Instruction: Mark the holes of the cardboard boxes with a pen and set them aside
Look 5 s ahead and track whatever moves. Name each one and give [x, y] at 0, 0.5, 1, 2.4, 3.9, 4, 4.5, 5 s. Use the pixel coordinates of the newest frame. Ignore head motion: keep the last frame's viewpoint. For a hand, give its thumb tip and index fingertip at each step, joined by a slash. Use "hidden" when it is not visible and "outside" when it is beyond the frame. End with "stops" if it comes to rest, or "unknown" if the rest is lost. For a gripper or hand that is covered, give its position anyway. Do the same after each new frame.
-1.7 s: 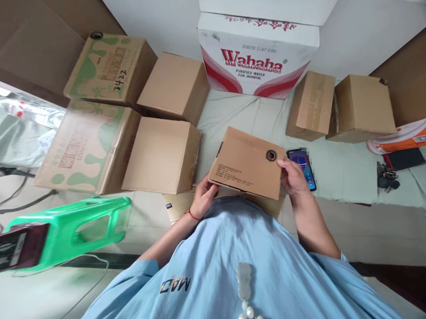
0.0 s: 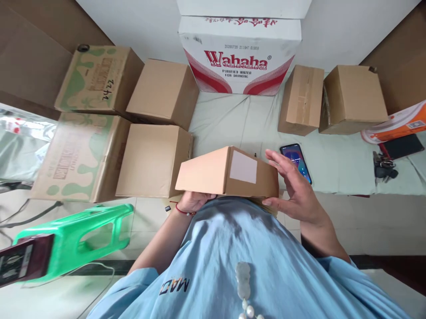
flat square cardboard box with black round mark: [228, 174] [236, 162] [242, 164] [239, 165] [231, 168] [228, 168] [234, 164] [234, 164]
pen with black grip: hidden hidden hidden hidden [258, 160] [256, 160] [279, 149] [292, 151]
left hand: [212, 194]/[215, 184] [216, 187]/[220, 177] [189, 167]/[209, 159] [209, 171]/[202, 186] [224, 189]/[212, 171] [226, 192]/[214, 171] [234, 194]/[231, 184] [243, 178]/[247, 166]
right hand: [261, 203]/[271, 155] [275, 185]/[274, 153] [275, 182]/[279, 157] [275, 169]/[268, 157] [256, 160]/[260, 163] [254, 161]/[260, 164] [273, 152]/[276, 150] [282, 145]/[279, 145]

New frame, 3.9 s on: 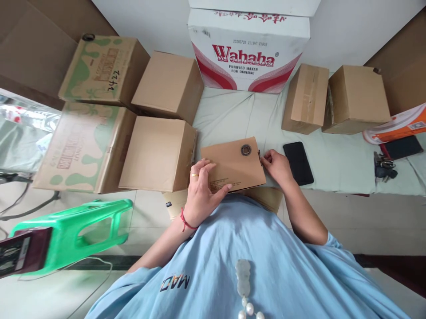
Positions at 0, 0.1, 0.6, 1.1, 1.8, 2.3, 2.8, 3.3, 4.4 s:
pen with black grip: [260, 158] [259, 157] [282, 146] [295, 146] [259, 152] [258, 153] [260, 156] [261, 154] [258, 158]
left hand: [228, 184]/[217, 166] [230, 188]/[218, 166] [237, 190]/[235, 179] [247, 174]/[251, 163] stops
right hand: [260, 158]/[263, 160] [257, 158]/[263, 161] [277, 149]/[280, 148] [288, 141]/[285, 141] [255, 150]/[256, 150] [253, 151]/[253, 151] [253, 153]/[253, 154] [257, 152]/[257, 153] [252, 156]/[251, 156]

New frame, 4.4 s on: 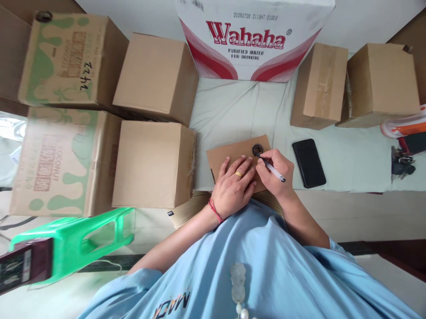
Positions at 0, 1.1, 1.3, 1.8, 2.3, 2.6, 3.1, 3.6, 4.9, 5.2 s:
flat square cardboard box with black round mark: [238, 159] [238, 159] [238, 159] [238, 159] [238, 159] [238, 159] [238, 159] [245, 165] [226, 115] [217, 103]
pen with black grip: [272, 168] [291, 161] stops
black smartphone: [309, 162] [309, 162] [307, 159] [309, 165] [266, 165] [261, 165] [292, 163] [321, 166] [333, 178] [333, 178]
left hand: [253, 181]/[258, 166] [254, 180]/[257, 167] [255, 180]/[257, 167] [254, 182]/[258, 168] [253, 180]/[256, 170] [252, 180]/[256, 171] [255, 181]/[258, 168] [250, 182]/[252, 166] [233, 166]/[231, 153] [237, 168]/[237, 156]
right hand: [261, 160]/[260, 160] [291, 169]/[299, 153] [297, 169]/[321, 158] [296, 172]/[317, 164] [257, 181]/[279, 163] [251, 178]/[274, 158] [276, 174]/[302, 161] [303, 173]/[327, 167] [245, 127]/[248, 119] [240, 111]/[239, 105]

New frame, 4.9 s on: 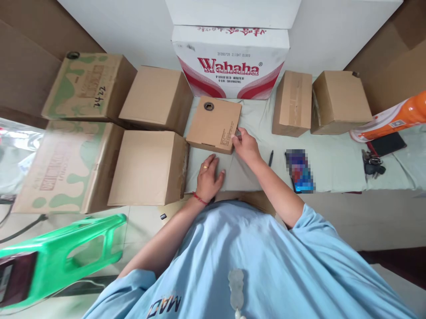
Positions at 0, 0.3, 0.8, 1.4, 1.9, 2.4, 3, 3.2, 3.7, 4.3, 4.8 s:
flat square cardboard box with black round mark: [214, 125] [207, 116] [201, 109] stops
long narrow taped cardboard box: [293, 103] [293, 103] [293, 103] [296, 119] [234, 162] [224, 174] [225, 176] [225, 174] [237, 172] [256, 172] [262, 181]
pen with black grip: [270, 160] [270, 160] [270, 160] [270, 160] [270, 160] [270, 160] [280, 160] [293, 160] [306, 157] stops
black smartphone: [300, 171] [300, 171] [300, 171] [300, 171] [300, 171] [300, 171] [300, 171] [313, 171] [329, 165] stops
left hand: [223, 171]/[220, 159] [226, 173]/[226, 161] [227, 173]/[227, 161] [226, 173]/[227, 164] [221, 188]/[221, 191] [217, 174]/[215, 171] [215, 181]/[213, 178] [215, 180]/[213, 177] [226, 174]/[221, 172] [223, 176]/[218, 166] [224, 180]/[221, 167]
right hand: [232, 136]/[235, 129] [228, 122]/[227, 118] [262, 113]/[293, 98] [298, 153]/[317, 133] [246, 202]/[258, 170] [243, 214]/[254, 174] [282, 168]/[283, 168] [294, 169]/[295, 169] [294, 168]/[297, 162] [284, 198]/[275, 178] [299, 196]/[290, 184]

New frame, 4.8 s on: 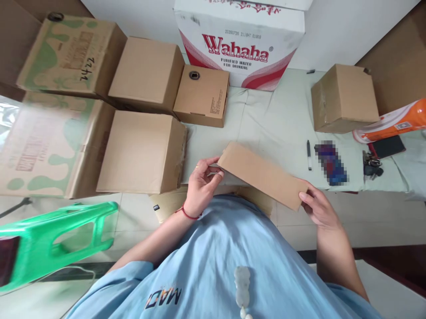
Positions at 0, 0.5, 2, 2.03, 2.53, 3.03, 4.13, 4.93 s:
long narrow taped cardboard box: [262, 175] [275, 181] [257, 160] [256, 159] [253, 159] [260, 160] [247, 158] [246, 157]
left hand: [223, 171]/[221, 158] [231, 214]/[252, 198] [210, 171]/[210, 173] [209, 171]/[209, 174] [203, 169]/[199, 177] [196, 173]/[200, 168] [203, 172]/[205, 164] [198, 174]/[191, 154]
right hand: [299, 192]/[290, 180] [319, 195]/[310, 195] [290, 195]/[304, 174] [289, 196]/[303, 175] [279, 199]/[288, 184] [299, 178]/[307, 167] [282, 176]/[280, 169] [294, 185]/[289, 169]

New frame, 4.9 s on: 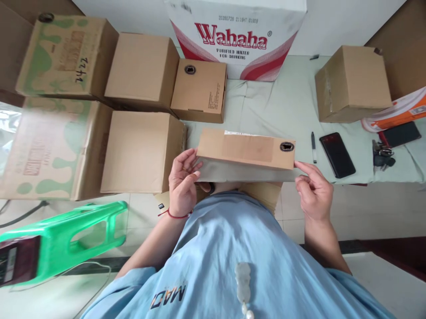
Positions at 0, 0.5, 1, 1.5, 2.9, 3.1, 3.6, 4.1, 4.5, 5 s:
long narrow taped cardboard box: [246, 152] [239, 161] [239, 164] [237, 164] stops
pen with black grip: [313, 146] [313, 146] [305, 143] [335, 158] [306, 164] [307, 161] [309, 162] [308, 168] [328, 165] [296, 148]
left hand: [199, 172]/[191, 152] [195, 169]/[192, 165] [255, 179]/[267, 164] [252, 173]/[267, 162] [255, 170]/[266, 160] stops
right hand: [298, 179]/[293, 163] [292, 177]/[288, 163] [302, 151]/[308, 136] [328, 155]/[320, 162] [286, 155]/[282, 157] [289, 153]/[287, 152] [292, 152]/[289, 152] [290, 158]/[289, 159] [316, 152]/[315, 145] [327, 159]/[355, 149]

